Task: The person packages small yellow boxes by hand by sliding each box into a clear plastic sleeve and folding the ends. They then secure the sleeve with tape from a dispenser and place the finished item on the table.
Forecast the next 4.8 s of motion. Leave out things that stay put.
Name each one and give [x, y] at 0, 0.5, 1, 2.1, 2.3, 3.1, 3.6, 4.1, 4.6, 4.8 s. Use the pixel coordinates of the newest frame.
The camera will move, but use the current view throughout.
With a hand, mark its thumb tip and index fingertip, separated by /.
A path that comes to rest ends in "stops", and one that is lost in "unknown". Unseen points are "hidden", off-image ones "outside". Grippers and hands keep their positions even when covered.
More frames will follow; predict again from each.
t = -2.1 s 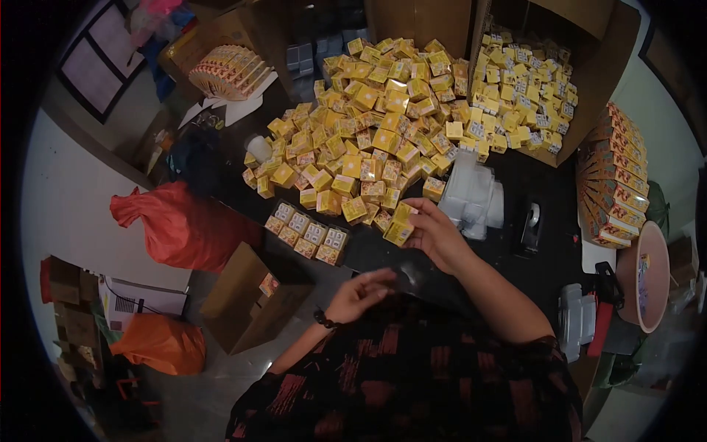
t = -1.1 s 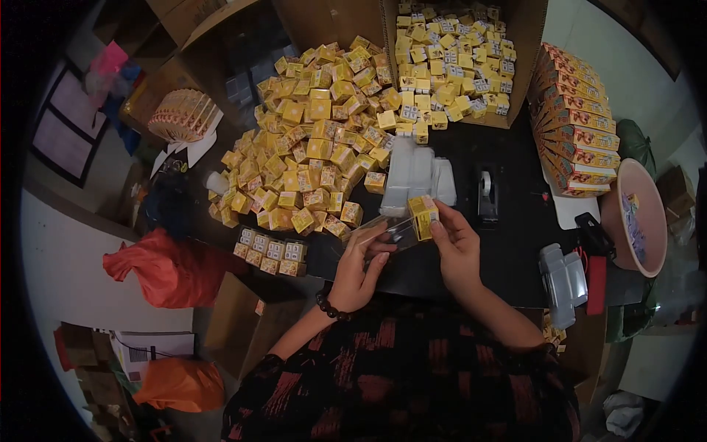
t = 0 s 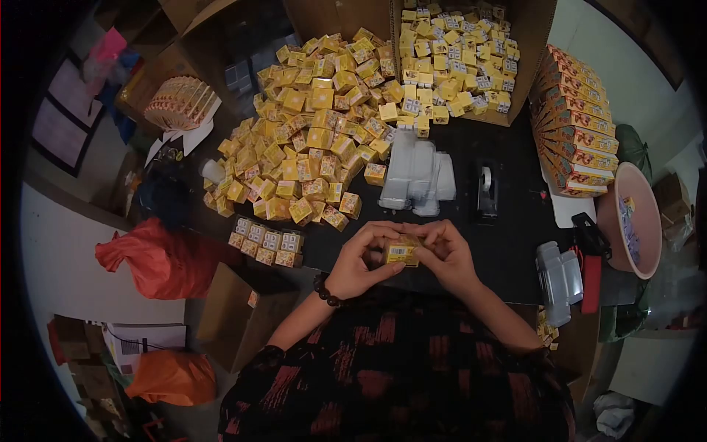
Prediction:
small yellow printed box: [402, 252] [408, 255] [475, 237] [450, 246] [404, 240] [380, 238] [414, 237] [407, 261] [419, 280] [416, 288]
clear plastic sleeve: [402, 252] [408, 258] [468, 245] [448, 250] [407, 245] [385, 230] [417, 228] [416, 248] [421, 260] [416, 270]
yellow and white cube toy: [422, 126] [422, 126] [422, 126] [422, 126] [422, 126] [463, 130] [440, 223] [423, 250] [422, 253] [417, 267]
left hand: [400, 267]/[395, 233] [407, 270]/[396, 233] [472, 245]/[477, 231] [450, 258]/[454, 242] [407, 256]/[396, 236] [393, 250]/[384, 213] [424, 247]/[414, 198] [422, 278]/[425, 226] [417, 277]/[430, 236] [408, 251]/[433, 248]
right hand: [416, 252]/[414, 238] [419, 247]/[413, 240] [495, 210]/[493, 208] [460, 245]/[462, 260] [426, 230]/[439, 235] [463, 123]/[457, 120] [438, 230]/[452, 206] [443, 258]/[437, 251] [433, 260]/[437, 240] [425, 276]/[427, 255]

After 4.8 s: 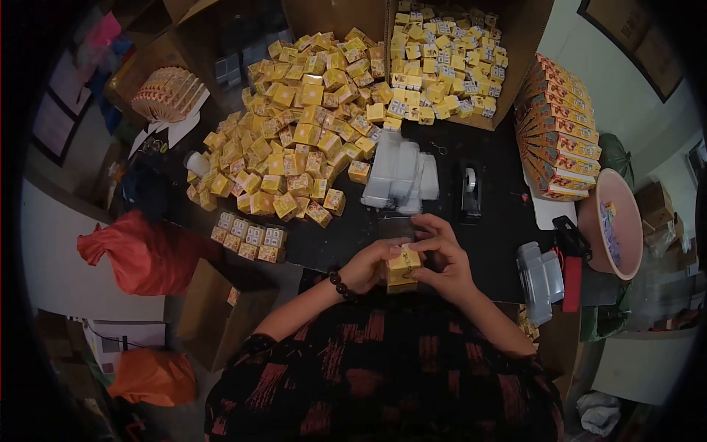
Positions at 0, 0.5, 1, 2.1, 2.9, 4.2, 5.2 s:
small yellow printed box: [401, 283] [398, 286] [405, 290] [446, 240] [427, 248] [284, 261] [284, 261]
clear plastic sleeve: [401, 265] [403, 270] [412, 275] [454, 232] [426, 232] [288, 252] [288, 252]
yellow and white cube toy: [402, 262] [406, 260] [418, 267] [459, 227] [425, 222] [292, 244] [292, 244]
clear plastic sleeve: hidden hidden hidden hidden hidden [379, 269] [345, 273]
small metal key ring: [441, 149] [441, 149] [441, 149] [441, 149] [441, 149] [441, 149] [445, 168]
left hand: [393, 246]/[418, 244] [407, 274]/[417, 246] [414, 281]/[430, 254] [460, 225]/[467, 203] [409, 199]/[442, 208] [385, 273]/[380, 265] [329, 271]/[343, 266]
right hand: [411, 270]/[413, 250] [419, 265]/[422, 254] [432, 264]/[426, 253] [479, 233]/[475, 238] [432, 251]/[436, 240] [396, 273]/[387, 262] [454, 165]/[452, 162]

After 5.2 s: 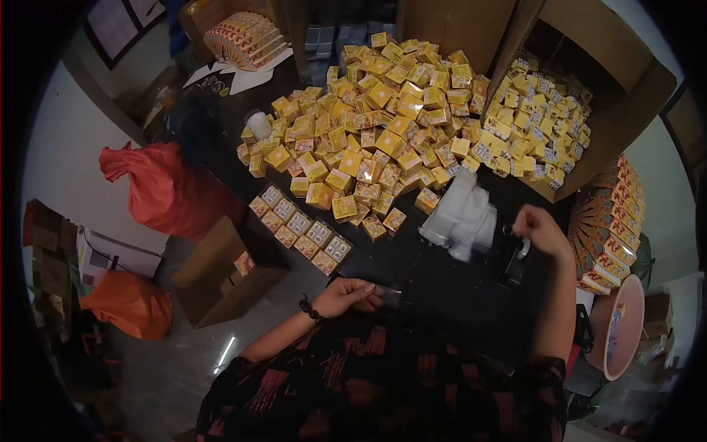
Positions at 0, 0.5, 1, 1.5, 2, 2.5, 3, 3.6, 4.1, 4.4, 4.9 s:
small yellow printed box: [428, 200] [423, 201] [422, 271] [438, 302] [469, 252] [462, 250] [469, 248] [462, 249] [471, 252] [449, 270] [443, 286]
clear plastic sleeve: [383, 297] [399, 320] [410, 229] [420, 241] [433, 256] [438, 255] [449, 253] [445, 257] [462, 257] [450, 276] [447, 291]
small metal key ring: [508, 230] [529, 311] stops
left hand: [370, 291]/[382, 289] [372, 310]/[383, 309] [419, 293]/[402, 226] [431, 312]/[427, 240] [418, 273]/[431, 247] [425, 273]/[439, 252] [429, 269]/[443, 244] [431, 274]/[441, 267] [403, 299]/[414, 278] [437, 300]/[447, 258] [438, 305]/[443, 269]
right hand: [518, 231]/[518, 228] [424, 207]/[428, 190] [436, 282]/[432, 252] [451, 308]/[454, 281] [471, 265]/[487, 235] [470, 267]/[476, 237] [475, 265]/[486, 239] [471, 270]/[476, 244] [472, 272]/[490, 251] [458, 289]/[467, 263] [463, 291]/[464, 277]

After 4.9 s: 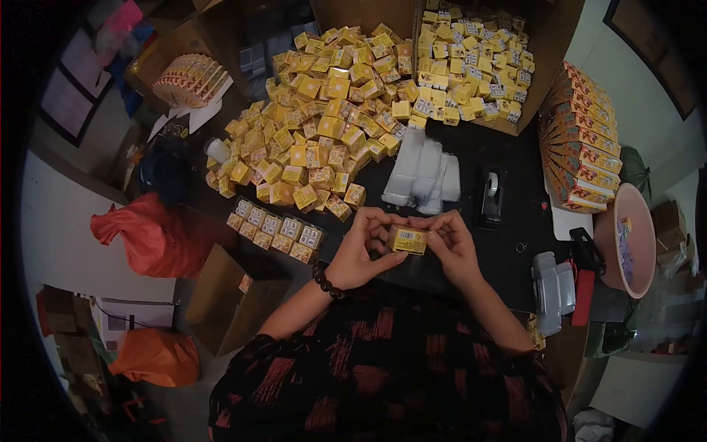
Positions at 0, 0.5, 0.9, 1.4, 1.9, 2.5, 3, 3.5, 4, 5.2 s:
small yellow printed box: [408, 240] [412, 245] [443, 247] [479, 235] [482, 243] [420, 235] [338, 269] [406, 198] [428, 268] [425, 363]
clear plastic sleeve: [407, 241] [411, 247] [440, 251] [469, 244] [479, 245] [420, 240] [344, 263] [414, 198] [440, 261] [436, 345]
yellow and white cube toy: [421, 108] [421, 108] [421, 108] [421, 108] [421, 108] [421, 108] [422, 105] [444, 180] [446, 262] [440, 338]
left hand: [403, 258]/[395, 221] [406, 261]/[399, 221] [437, 260]/[444, 237] [476, 244]/[484, 227] [473, 250]/[488, 235] [415, 249]/[410, 225] [340, 286]/[347, 257] [422, 215]/[414, 175] [442, 286]/[443, 221] [426, 356]/[431, 313]
right hand: [424, 237]/[421, 223] [421, 235]/[415, 229] [486, 227]/[486, 219] [503, 221]/[500, 221] [498, 243]/[495, 246] [439, 230]/[450, 229] [421, 116]/[426, 96] [459, 196]/[454, 152] [458, 275]/[458, 252] [448, 352]/[472, 318]

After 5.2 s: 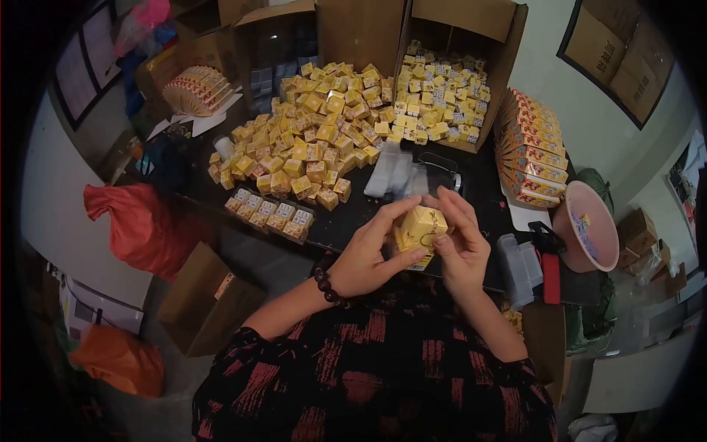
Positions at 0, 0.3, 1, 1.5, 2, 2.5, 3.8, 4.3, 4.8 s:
small yellow printed box: [414, 254] [408, 258] [398, 267] [405, 279] [404, 285] [401, 281] [405, 255] [412, 231] [426, 217]
clear plastic sleeve: [421, 232] [418, 233] [401, 246] [408, 258] [408, 263] [404, 260] [405, 238] [411, 218] [425, 207]
yellow and white cube toy: [423, 227] [420, 226] [404, 236] [411, 249] [410, 252] [407, 250] [406, 230] [410, 211] [423, 200]
left hand: [414, 253]/[414, 199] [415, 245]/[410, 197] [397, 235]/[399, 208] [403, 263]/[414, 219] [399, 250]/[410, 221] [393, 244]/[405, 220] [402, 233]/[402, 217] [407, 211]/[403, 203] [421, 199]/[416, 195]
right hand: [432, 238]/[443, 198] [439, 238]/[451, 198] [424, 226]/[411, 221] [435, 238]/[421, 230] [437, 235]/[415, 233] [430, 235]/[415, 227] [410, 253]/[427, 213] [409, 250]/[413, 226] [424, 229]/[430, 211]

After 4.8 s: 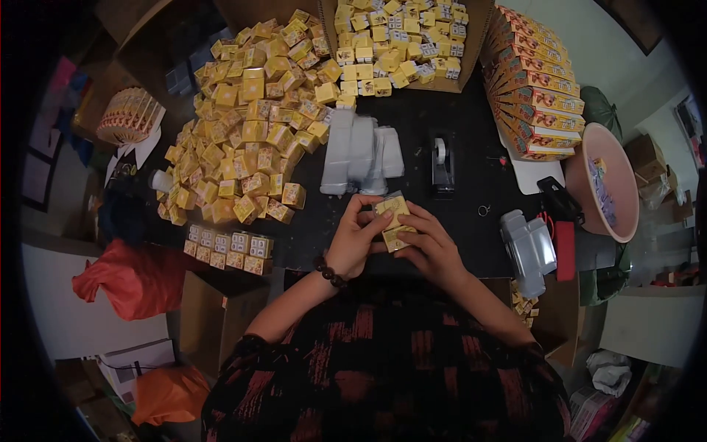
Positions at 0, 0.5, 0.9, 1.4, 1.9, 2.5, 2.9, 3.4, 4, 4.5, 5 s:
small yellow printed box: [399, 238] [425, 238] [424, 237] [398, 230] [401, 259] [276, 261] [228, 260] hidden hidden [254, 260] [254, 260]
clear plastic sleeve: [395, 222] [431, 225] [429, 224] [405, 221] [397, 245] [263, 250] [217, 253] [261, 252] [265, 242] [255, 250] [255, 250]
yellow and white cube toy: [392, 212] [434, 216] [432, 214] [410, 214] [397, 237] [256, 238] [209, 243] [238, 240] [268, 236] [257, 240] [257, 240]
clear plastic sleeve: hidden hidden hidden hidden hidden hidden hidden hidden [374, 134] [322, 229] [343, 258]
left hand: [388, 213]/[383, 201] [432, 221]/[432, 205] [432, 221]/[431, 205] [410, 229]/[410, 208] [400, 253]/[402, 226] [245, 247]/[262, 223] [208, 251]/[220, 226] [288, 256]/[271, 233] [277, 253]/[267, 228] [323, 234]/[306, 214] [338, 280]/[335, 278]
right hand: [399, 254]/[402, 234] [449, 187]/[446, 185] [451, 201]/[452, 201] [449, 221]/[447, 220] [410, 238]/[418, 243] [322, 282]/[305, 248] [325, 265]/[316, 249] [341, 255]/[334, 245] [366, 146]/[384, 132] [353, 237]/[340, 224] [355, 276]/[338, 255]

